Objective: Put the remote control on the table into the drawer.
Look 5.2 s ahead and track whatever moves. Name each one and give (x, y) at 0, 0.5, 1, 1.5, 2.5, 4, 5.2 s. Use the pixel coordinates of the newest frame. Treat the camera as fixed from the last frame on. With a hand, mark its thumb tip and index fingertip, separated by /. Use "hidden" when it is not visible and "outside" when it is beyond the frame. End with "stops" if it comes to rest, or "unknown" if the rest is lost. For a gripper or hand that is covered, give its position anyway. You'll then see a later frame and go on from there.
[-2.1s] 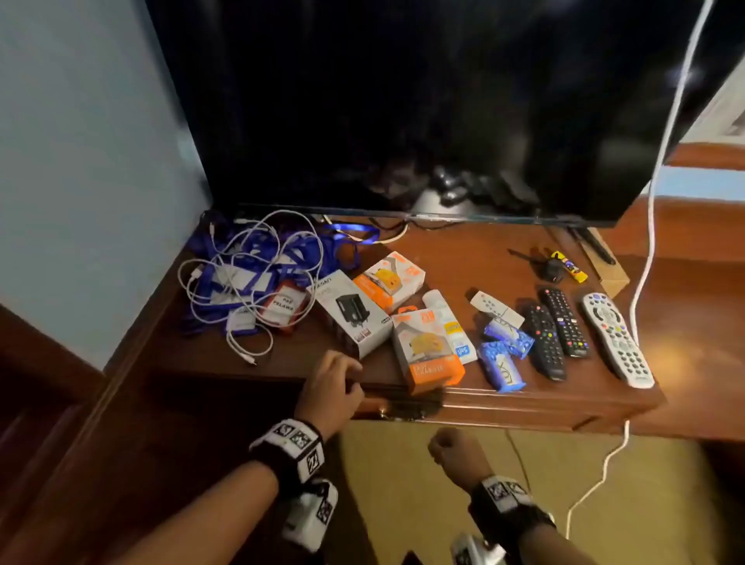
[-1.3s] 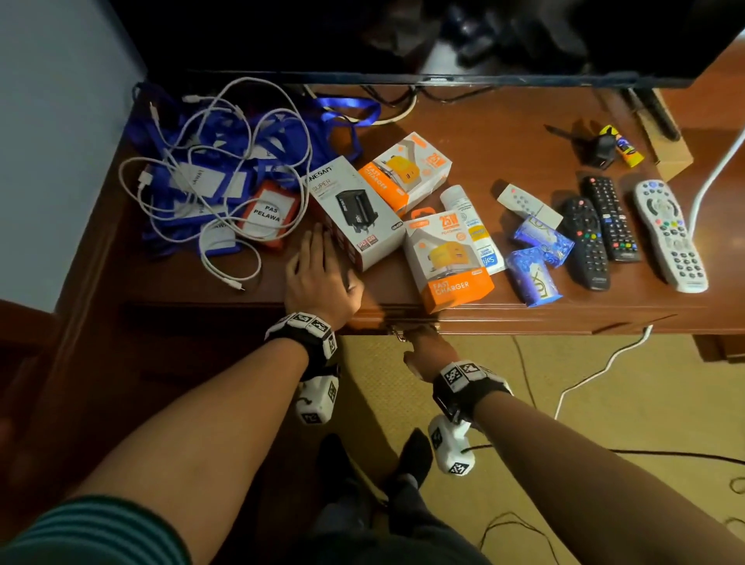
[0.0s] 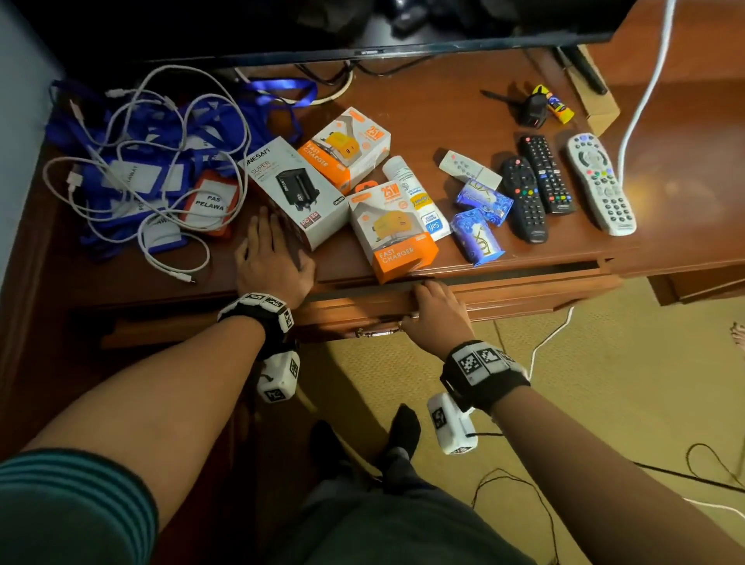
wooden drawer: (372, 312) (374, 336) (369, 395) stops
rounded black remote: (525, 199) (525, 199) (525, 199) (525, 199) (525, 199) (563, 239) (490, 332)
rectangular black remote: (547, 174) (547, 174) (547, 174) (547, 174) (547, 174) (574, 238) (506, 333)
large white remote: (601, 183) (601, 183) (601, 183) (601, 183) (617, 172) (621, 232) (559, 337)
left hand: (302, 257)/(275, 221) (297, 251)/(270, 216) (298, 254)/(272, 221) (323, 313)/(327, 301) (584, 227)/(566, 191) (568, 287)/(573, 244) (500, 373)/(497, 332)
right hand: (404, 315)/(413, 293) (424, 343)/(425, 351) (433, 444)/(457, 469) (453, 407)/(461, 420) (596, 224)/(598, 187) (598, 279)/(618, 256) (548, 367)/(567, 340)

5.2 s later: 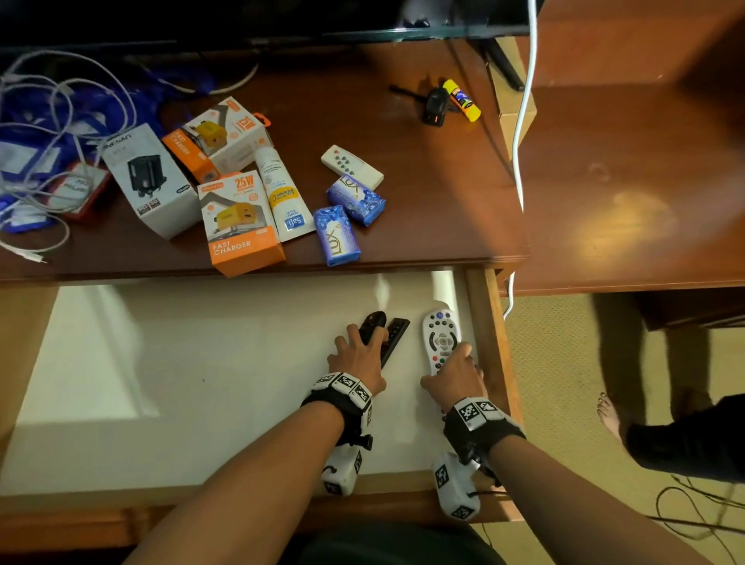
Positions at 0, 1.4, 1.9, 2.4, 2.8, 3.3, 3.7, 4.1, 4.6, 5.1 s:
rounded black remote: (368, 338) (340, 359) (340, 359) (342, 367) (338, 365) (315, 367) (314, 369) (319, 369) (353, 401) (363, 416)
rectangular black remote: (391, 341) (424, 402) (428, 416) stops
large white remote: (441, 350) (452, 406) (458, 410) (458, 414) (456, 401) stops
small white remote: (352, 167) (352, 167) (352, 167) (352, 167) (352, 167) (345, 162) (353, 145) (390, 245) (391, 397) (395, 430)
left hand: (374, 382)/(380, 339) (423, 409)/(415, 345) (427, 428)/(412, 351) (348, 355)/(336, 337) (349, 382)/(315, 349) (322, 378)/(295, 354) (319, 371)/(301, 353) (325, 364)/(309, 335) (355, 394)/(347, 347) (369, 416)/(359, 362)
right hand: (426, 381)/(456, 354) (437, 373)/(438, 349) (440, 380)/(437, 349) (434, 388)/(431, 360) (407, 319)/(425, 316) (331, 166)/(358, 148) (338, 153)/(360, 133) (373, 243)/(397, 238) (371, 390)/(394, 362) (389, 412)/(390, 390)

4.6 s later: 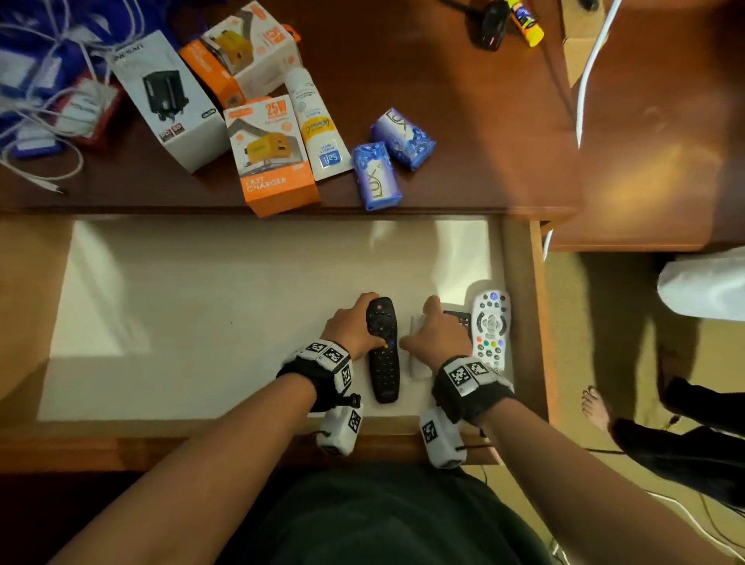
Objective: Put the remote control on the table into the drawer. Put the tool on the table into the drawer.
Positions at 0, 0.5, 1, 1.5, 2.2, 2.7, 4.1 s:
rounded black remote: (383, 350) (395, 365) (402, 368) (403, 367) (417, 373) stops
small white remote: (419, 347) (421, 378) (427, 380) stops
black plug adapter: (492, 24) (492, 24) (492, 24) (492, 24) (492, 24) (492, 24) (437, 49)
yellow glue stick: (525, 21) (525, 21) (525, 21) (525, 21) (525, 21) (522, 8) (491, 35)
thin black pen: (461, 7) (461, 7) (461, 7) (461, 7) (461, 7) (461, 7) (464, 37)
left hand: (385, 343)/(376, 296) (399, 364)/(388, 311) (407, 379)/(391, 323) (408, 382)/(388, 324) (433, 228)/(430, 217) (489, 46)/(487, 21) (448, 62)/(439, 27)
right hand: (402, 340)/(425, 313) (420, 361)/(419, 340) (450, 341)/(441, 316) (468, 335)/(470, 302) (465, 220)/(467, 213) (522, 26)/(527, 8) (485, 43)/(482, 33)

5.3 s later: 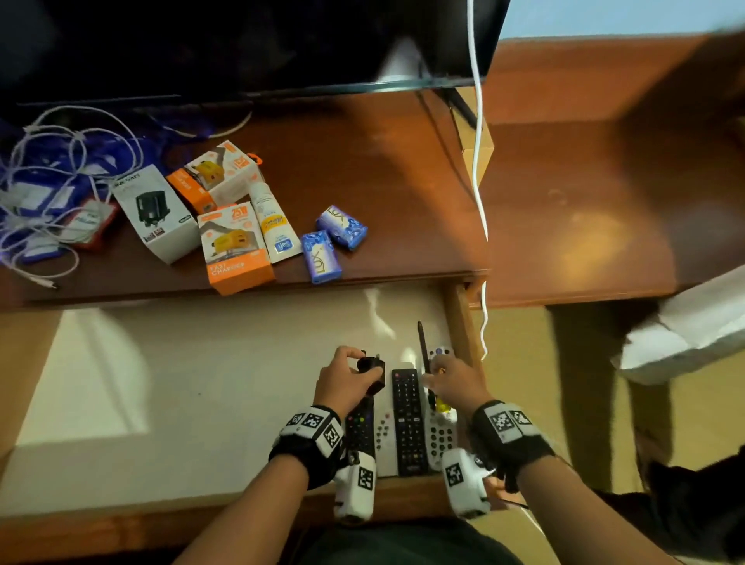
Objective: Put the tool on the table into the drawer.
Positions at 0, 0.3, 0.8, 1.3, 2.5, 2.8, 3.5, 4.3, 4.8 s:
black plug adapter: (371, 373) (380, 349) (381, 328) (376, 330) (370, 330) (370, 330) (376, 322) (425, 317) (423, 315)
yellow glue stick: (442, 398) (441, 376) (439, 343) (438, 315) stops
thin black pen: (425, 359) (403, 326) (408, 304) (409, 318) (433, 308) stops
left hand: (382, 368)/(366, 356) (395, 342)/(375, 337) (390, 330)/(374, 321) (387, 336)/(377, 321) (439, 317)/(428, 311) (405, 314)/(411, 305) (387, 325)/(367, 322) (431, 339)/(413, 302) (373, 336)/(380, 332)
right hand: (420, 377)/(428, 379) (400, 349)/(408, 348) (415, 318)/(419, 308) (458, 319)/(465, 307) (457, 334)/(461, 330) (456, 332)/(460, 331) (457, 329)/(463, 332) (457, 330)/(462, 332) (451, 320)/(460, 308)

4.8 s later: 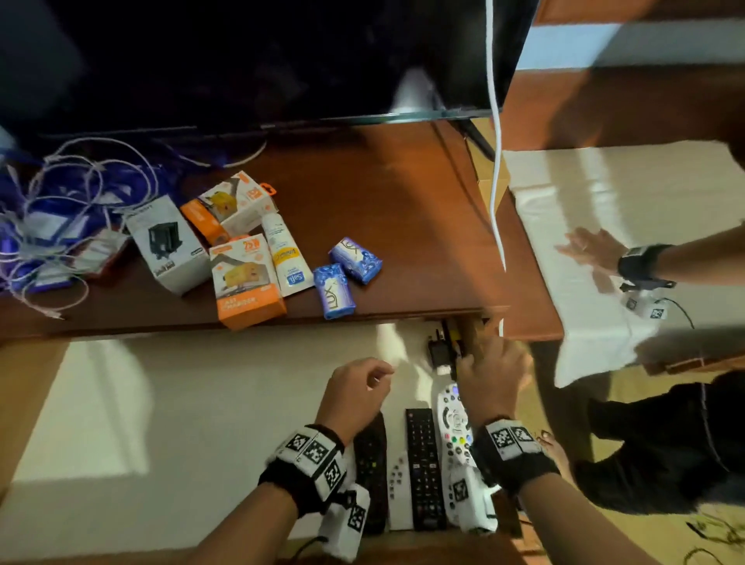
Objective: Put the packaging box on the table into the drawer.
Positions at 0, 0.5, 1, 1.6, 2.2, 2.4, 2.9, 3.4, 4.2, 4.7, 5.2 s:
blue Lux soap bar: (334, 291) (338, 290) (345, 312) (329, 450) (317, 475) (317, 475) (327, 480) (326, 480) (343, 503) stops
blue Lux soap bar: (355, 260) (346, 257) (372, 275) (363, 428) (326, 424) (329, 425) (341, 417) (335, 410) (335, 410) (343, 438) (339, 446)
left hand: (388, 377)/(395, 372) (344, 309)/(338, 268) (343, 329)/(338, 300) (338, 483)/(324, 423) (313, 501)/(303, 432) (321, 477)/(301, 426) (340, 444)/(336, 392) (328, 459)/(304, 424) (336, 423)/(316, 375) (340, 454)/(343, 412) (346, 487)/(323, 445)
right hand: (469, 360)/(480, 347) (343, 283)/(337, 250) (383, 326)/(375, 317) (355, 428)/(352, 425) (314, 452)/(322, 427) (338, 452)/(338, 419) (371, 471)/(364, 437) (368, 466)/(367, 432) (370, 465)/(367, 436) stops

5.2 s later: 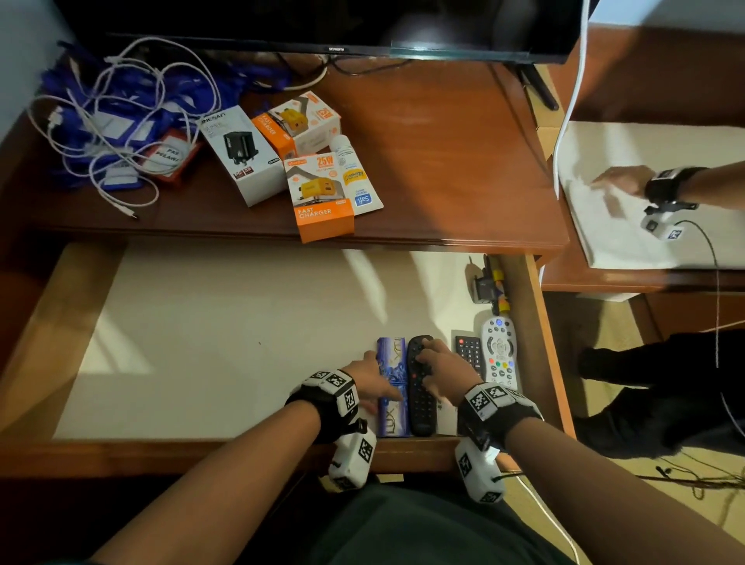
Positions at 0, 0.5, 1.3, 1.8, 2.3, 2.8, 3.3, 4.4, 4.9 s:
orange and white charger box: (319, 196) (319, 196) (318, 196) (301, 255) (298, 318) (296, 324) (309, 345) (315, 391) (314, 393)
white and yellow tube: (355, 176) (355, 176) (354, 174) (367, 199) (364, 323) (342, 364) (351, 375) (360, 391) (360, 393)
left hand: (400, 395)/(372, 363) (358, 311)/(356, 307) (353, 220)/(332, 194) (331, 292)/(298, 256) (306, 345)/(282, 304) (304, 350)/(283, 309) (307, 377)/(284, 314) (318, 405)/(305, 345) (296, 343)/(279, 322)
right hand: (426, 379)/(416, 357) (425, 348)/(423, 348) (359, 203)/(352, 174) (366, 234)/(369, 215) (354, 351)/(383, 324) (338, 364)/(353, 349) (354, 362)/(346, 327) (357, 368)/(355, 348) (343, 332)/(342, 313)

